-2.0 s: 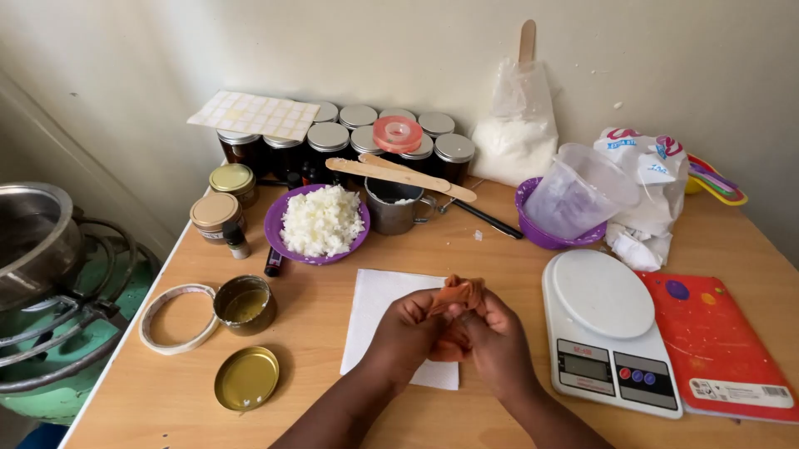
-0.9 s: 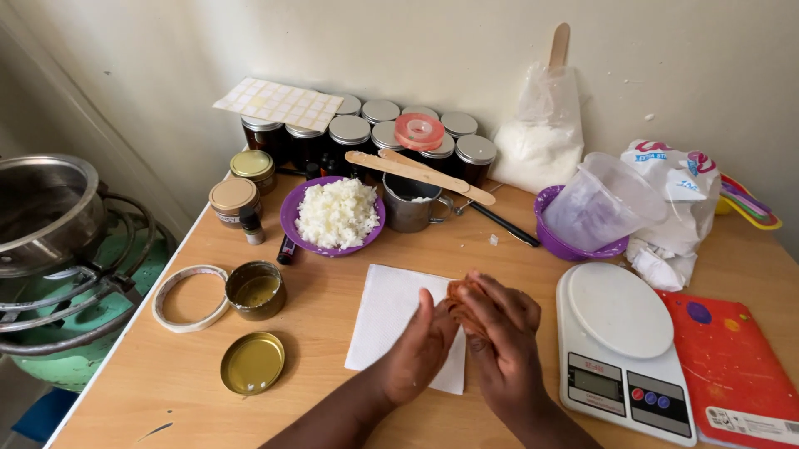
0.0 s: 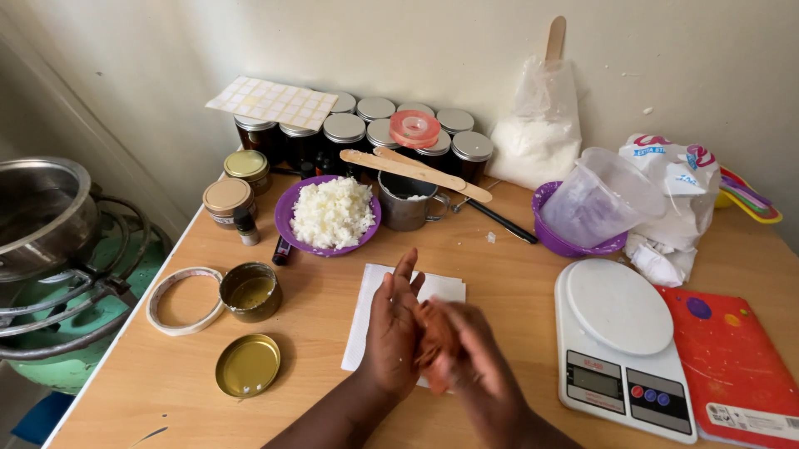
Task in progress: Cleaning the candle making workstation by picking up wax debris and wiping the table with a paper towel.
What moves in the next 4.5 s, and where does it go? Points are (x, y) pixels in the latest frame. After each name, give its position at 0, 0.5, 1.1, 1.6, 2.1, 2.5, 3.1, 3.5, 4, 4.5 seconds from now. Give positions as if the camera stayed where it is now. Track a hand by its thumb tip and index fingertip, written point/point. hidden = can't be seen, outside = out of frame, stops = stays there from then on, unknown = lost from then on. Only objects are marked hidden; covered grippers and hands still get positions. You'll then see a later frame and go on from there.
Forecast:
orange cloth: (436, 339) (440, 317) (501, 299) (495, 300) (472, 306) (460, 287) (443, 258) (436, 254) (436, 289) (440, 293)
white paper towel: (402, 322) (402, 322) (402, 322) (396, 301) (381, 240) (355, 228) (331, 220) (312, 214) (318, 215) (302, 214)
left hand: (384, 278)/(417, 251) (449, 312)/(455, 285) (480, 333)/(490, 356) (435, 335)/(438, 316) (368, 242)/(379, 245) (339, 231)/(352, 249) (312, 229)/(327, 237) (294, 227)/(308, 242) (300, 229)/(314, 235) (291, 225)/(297, 253)
right hand: (444, 361)/(438, 299) (449, 343)/(446, 313) (527, 276)/(495, 274) (490, 311)/(492, 289) (462, 310)/(458, 309) (502, 259)/(514, 272) (446, 265)/(431, 257) (432, 261)/(434, 249) (443, 299)/(425, 297) (434, 295)/(447, 307)

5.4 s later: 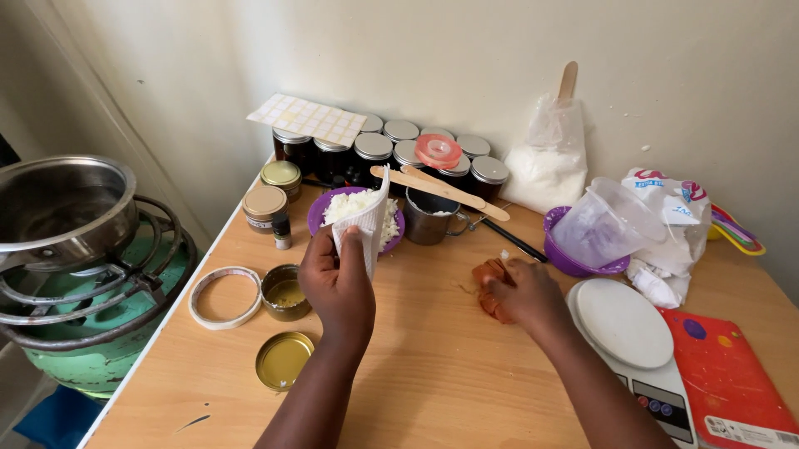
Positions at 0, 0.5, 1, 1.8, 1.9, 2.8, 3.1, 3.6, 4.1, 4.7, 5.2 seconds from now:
orange cloth: (492, 287) (423, 283) (480, 337) (404, 365) (392, 370) (402, 292) (401, 291) (403, 292) (434, 299) stops
white paper towel: (363, 222) (361, 221) (359, 223) (493, 346) stops
purple bowl of wax flakes: (355, 220) (355, 220) (355, 220) (355, 220) (355, 220) (355, 220) (355, 220) (359, 226) (382, 246) (551, 279) (726, 279)
left hand: (348, 236)/(361, 243) (347, 234)/(360, 241) (348, 231)/(352, 263) (524, 324)/(520, 289) (452, 270)/(456, 252) (320, 214)/(315, 213) (303, 216)/(299, 220) (320, 227)/(308, 224) (326, 241)/(329, 246) (501, 258)/(503, 266) (513, 299)/(511, 301)
right hand: (486, 281)/(505, 268) (442, 291)/(431, 287) (480, 362)/(479, 354) (391, 350)/(390, 360) (397, 342)/(393, 352) (405, 303)/(411, 303) (405, 306)/(408, 300) (404, 305)/(408, 297) (447, 271)/(428, 268) (615, 294)/(578, 276) outside/(766, 271)

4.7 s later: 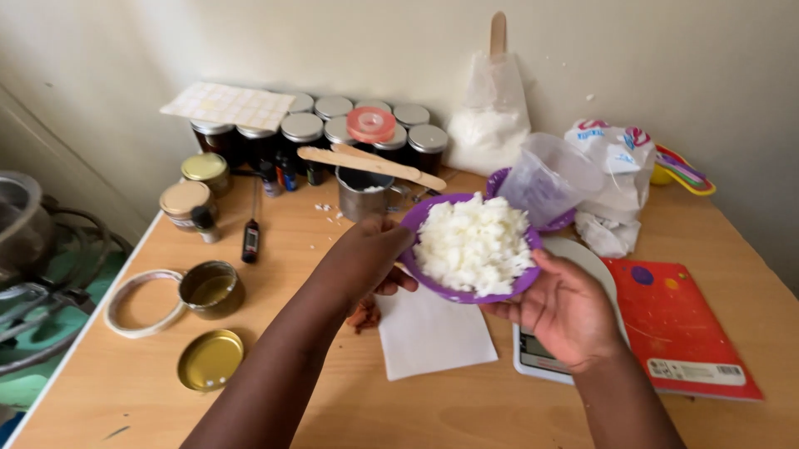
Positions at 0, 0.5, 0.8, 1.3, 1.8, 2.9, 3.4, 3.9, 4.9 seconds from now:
orange cloth: (365, 314) (365, 314) (365, 314) (365, 314) (365, 314) (348, 281) (341, 300) (333, 289) (366, 248)
purple bowl of wax flakes: (471, 247) (658, 225) (705, 220) (694, 243) (694, 234) (649, 222) stops
metal mug with wooden sticks: (365, 193) (365, 193) (365, 193) (365, 193) (365, 193) (365, 193) (369, 194) (395, 197) (397, 196)
left hand: (410, 232)/(417, 240) (433, 272)/(436, 274) (398, 274)/(408, 279) (391, 276)/(402, 281) (389, 278)/(400, 283) (343, 291)/(336, 286) (327, 315)/(333, 304) (325, 300)/(329, 293) (232, 231)/(250, 215)
right hand: (536, 255)/(506, 240) (741, 239)/(696, 213) (776, 228)/(740, 217) (754, 247)/(724, 244) (741, 236)/(722, 239) (341, 328)/(328, 323) (397, 206)/(407, 200) (423, 205)/(431, 212) (370, 238)/(374, 236)

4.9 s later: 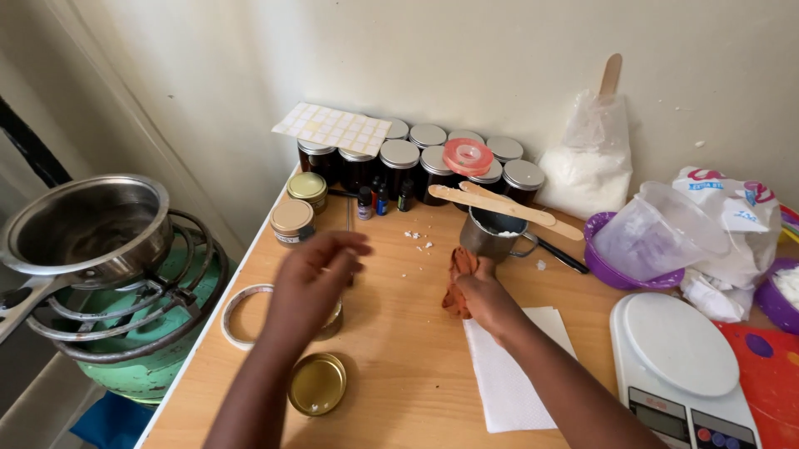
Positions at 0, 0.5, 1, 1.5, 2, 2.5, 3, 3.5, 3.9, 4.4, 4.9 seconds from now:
orange cloth: (459, 282) (432, 253) (408, 227) (434, 250) (401, 219) (408, 348) (377, 243) (355, 283) (367, 300) (348, 288) (344, 335)
open round metal tin: (330, 321) (330, 321) (330, 321) (330, 321) (330, 321) (318, 306) (319, 304) (363, 231) (408, 231) (398, 233) (398, 233)
black probe thermometer: (345, 261) (345, 261) (345, 261) (345, 261) (345, 261) (345, 261) (345, 261) (345, 261) (345, 261) (340, 256) (323, 252)
left hand: (349, 258)/(367, 244) (260, 252)/(272, 241) (262, 248)/(278, 240) (270, 252)/(283, 238) (274, 250)/(288, 238) (330, 347)/(337, 277) (321, 332)/(329, 270) (389, 251)/(351, 204) (423, 253)/(399, 212) (329, 287)/(318, 268) (321, 400)/(313, 325)
right hand: (463, 272)/(466, 270) (440, 259)/(447, 235) (431, 243)/(396, 226) (441, 251)/(427, 234) (412, 229)/(390, 218) (420, 329)/(397, 333) (395, 246)/(370, 237) (367, 280)/(341, 281) (368, 293)/(349, 303) (357, 289)/(332, 285) (352, 323)/(339, 339)

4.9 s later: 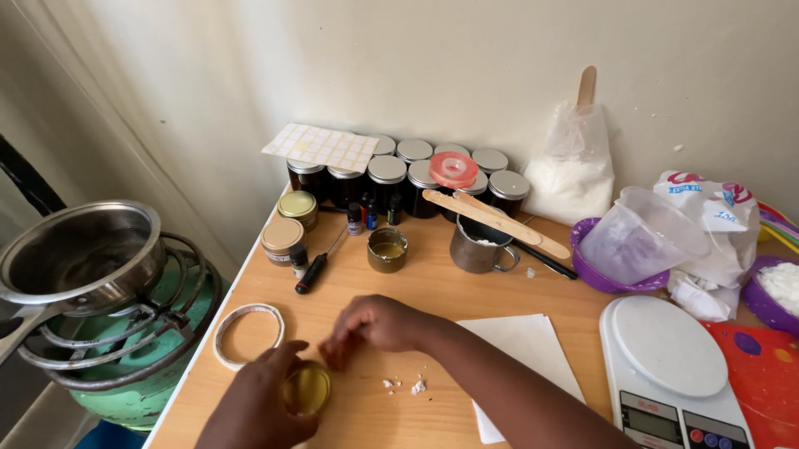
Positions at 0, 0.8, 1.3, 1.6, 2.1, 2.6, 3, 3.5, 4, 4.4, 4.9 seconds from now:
orange cloth: (337, 350) (436, 283) (304, 358) (334, 413) (426, 311) (394, 300) (383, 308) (366, 291) (463, 301) (578, 349) (748, 340)
gold tin lid: (306, 388) (357, 271) (350, 269) stops
left hand: (316, 417)/(307, 342) (353, 292)/(350, 244) (291, 236)/(285, 224) (310, 252)/(307, 245) (349, 277)/(357, 287) (377, 301)/(369, 302) (382, 302)/(384, 281) (360, 298)/(371, 293) (472, 300)/(468, 313) (565, 328)/(565, 322) (613, 356)/(595, 325)
right hand: (345, 337)/(332, 354) (445, 275)/(424, 268) (314, 363)/(291, 360) (339, 395)/(328, 420) (426, 308)/(411, 304) (400, 284)/(386, 284) (391, 290)/(393, 287) (362, 336)/(354, 303) (478, 356)/(464, 344) (582, 347)/(571, 311) (753, 334)/(754, 313)

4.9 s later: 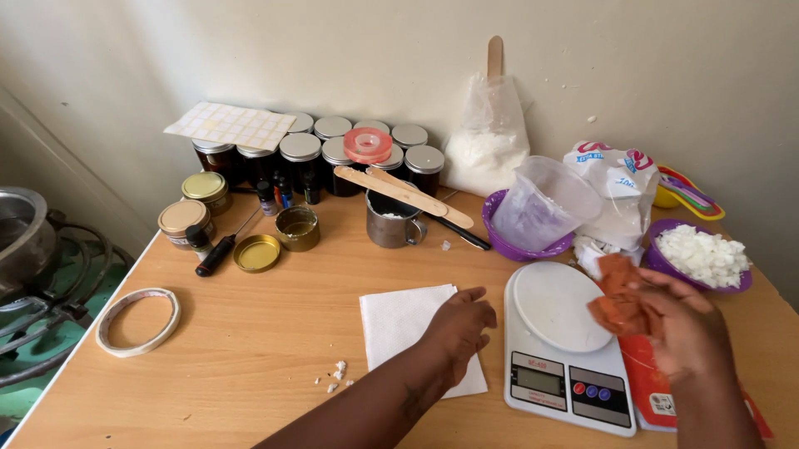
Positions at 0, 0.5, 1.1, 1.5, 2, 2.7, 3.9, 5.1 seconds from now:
orange cloth: (621, 298) (602, 304) (597, 301) (603, 313) stops
white paper towel: (416, 339) (416, 339) (416, 339) (416, 339) (416, 339) (418, 341) (391, 329) (310, 310)
white paper towel: hidden hidden hidden hidden hidden hidden (386, 371) (427, 310)
white digital kitchen scale: (567, 345) (544, 330) stops
left hand: (493, 321)/(489, 294) (507, 346)/(482, 312) (426, 300)/(429, 289) (288, 266)/(284, 272) (284, 299)/(270, 238) (344, 332)/(348, 322) (330, 318)/(342, 298) (286, 287)/(297, 275)
right hand: (626, 292)/(630, 273) (615, 292)/(601, 279) (599, 300)/(600, 297) (478, 286)/(471, 279) (358, 343)/(359, 344) (382, 332)/(388, 337) (386, 305)/(409, 256) (450, 294)/(459, 299)

